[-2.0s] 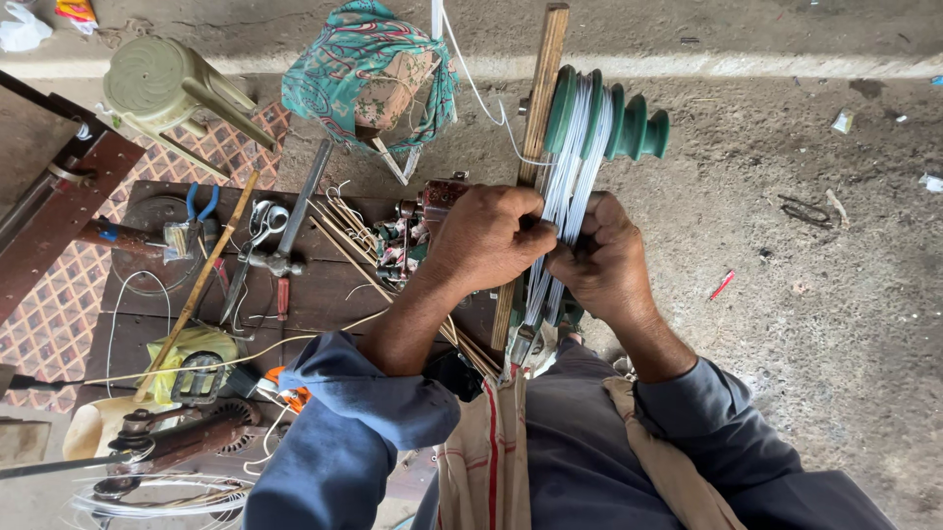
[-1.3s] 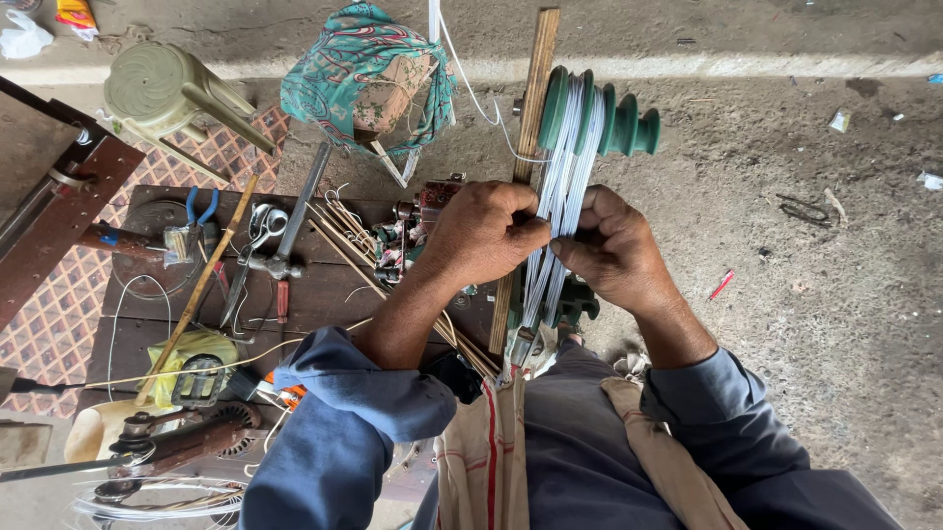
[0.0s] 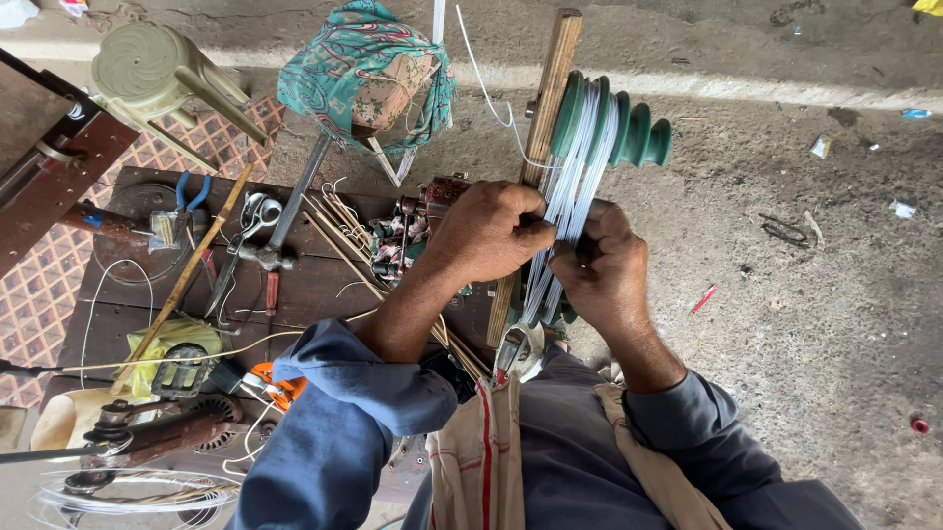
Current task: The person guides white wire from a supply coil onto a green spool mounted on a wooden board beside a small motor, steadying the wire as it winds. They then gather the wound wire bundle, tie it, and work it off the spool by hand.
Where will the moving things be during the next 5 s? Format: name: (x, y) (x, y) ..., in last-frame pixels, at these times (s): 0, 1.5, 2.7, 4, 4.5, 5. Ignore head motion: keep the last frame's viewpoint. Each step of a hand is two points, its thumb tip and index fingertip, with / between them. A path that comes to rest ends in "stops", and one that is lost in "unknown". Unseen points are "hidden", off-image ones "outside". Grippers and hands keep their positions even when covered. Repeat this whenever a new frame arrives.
right hand: (558, 244)/(568, 211) (557, 251)/(563, 219) (539, 245)/(560, 221) (549, 246)/(568, 222) (538, 247)/(565, 221) (558, 249)/(564, 220)

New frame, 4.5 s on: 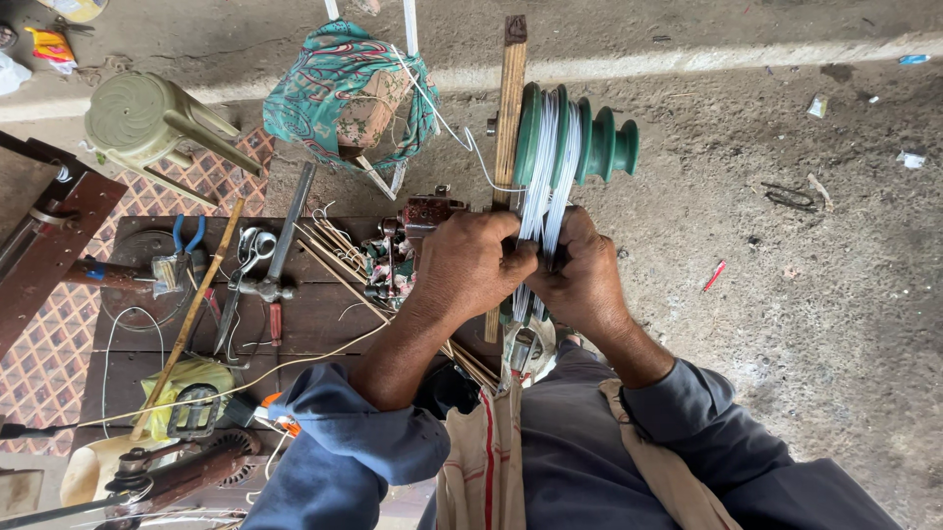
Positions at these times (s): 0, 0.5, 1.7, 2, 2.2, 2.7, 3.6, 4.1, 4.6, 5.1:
left hand: (534, 253)/(510, 243) (528, 246)/(504, 243) (534, 247)/(514, 242) (533, 248)/(511, 241) (533, 247)/(512, 239) (531, 245)/(512, 239) (532, 246)/(504, 245) (535, 243)/(508, 239) (542, 235)/(513, 231) (543, 242)/(520, 233)
right hand: (522, 257)/(545, 229) (541, 257)/(544, 229) (542, 258)/(541, 227) (543, 259)/(544, 229) (531, 256)/(546, 228) (542, 258)/(540, 227) (543, 260)/(548, 231) (538, 259)/(547, 228) (552, 255)/(551, 222) (532, 257)/(543, 219)

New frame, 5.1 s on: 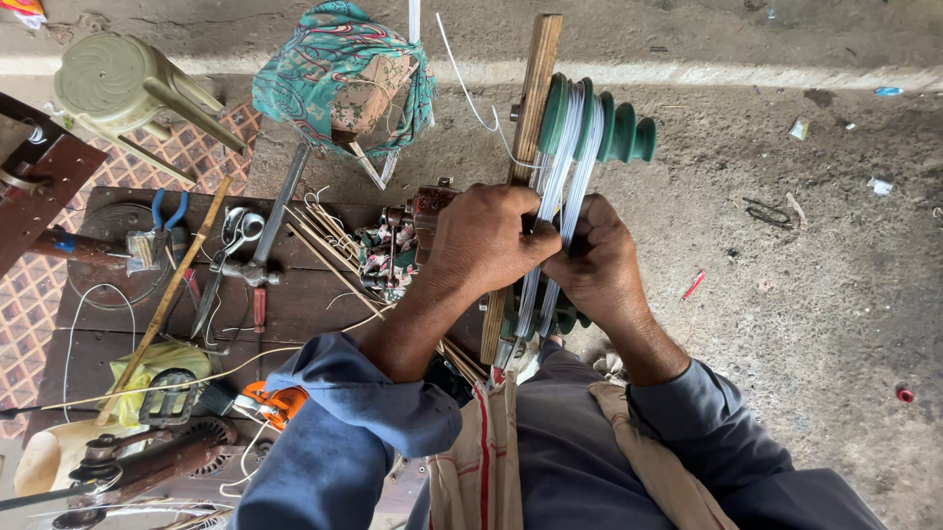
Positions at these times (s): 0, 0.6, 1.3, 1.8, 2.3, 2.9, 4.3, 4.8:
right hand: (538, 252)/(552, 214) (552, 249)/(558, 222) (550, 250)/(566, 229) (544, 251)/(551, 227) stops

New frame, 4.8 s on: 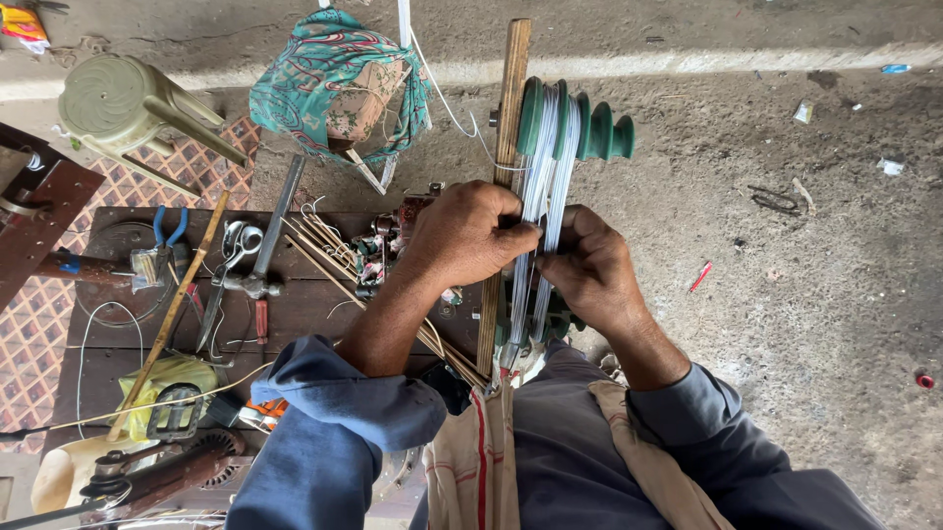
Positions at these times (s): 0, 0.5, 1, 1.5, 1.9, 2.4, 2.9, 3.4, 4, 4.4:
white wire: (544, 194) (544, 192) (541, 198) (542, 195) (550, 184) (553, 180) (534, 191) (534, 198) (544, 218) (548, 209)
left hand: (534, 233)/(510, 236) (537, 231)/(510, 228) (531, 234)/(509, 229) (533, 236)/(504, 234) (551, 238)/(516, 224) (543, 248)/(539, 227) (538, 240)/(538, 229) (534, 263)/(538, 262) (530, 256)/(533, 257) (523, 254)/(537, 260)
right hand: (540, 259)/(538, 229) (534, 257)/(539, 229) (559, 242)/(545, 225) (547, 251)/(544, 232) (649, 158)/(634, 163) (583, 126)/(555, 115) (543, 206)/(540, 219) (533, 286)/(531, 276) (541, 358)/(560, 352) (572, 90)/(593, 82)

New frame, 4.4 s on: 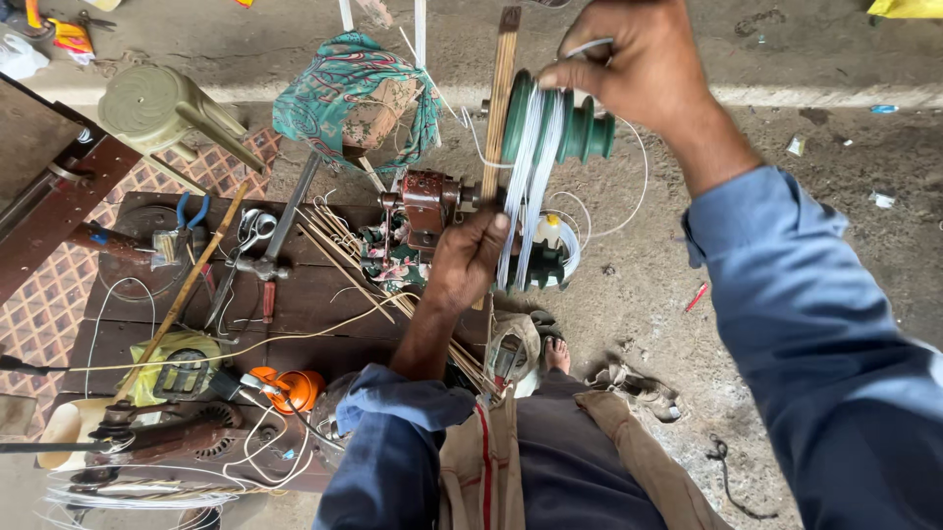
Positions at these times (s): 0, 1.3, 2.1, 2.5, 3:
right hand: (550, 69)/(568, 63) (544, 97)/(576, 77) (495, 314)/(501, 312) (532, 203)/(556, 192) (540, 185)/(536, 174)

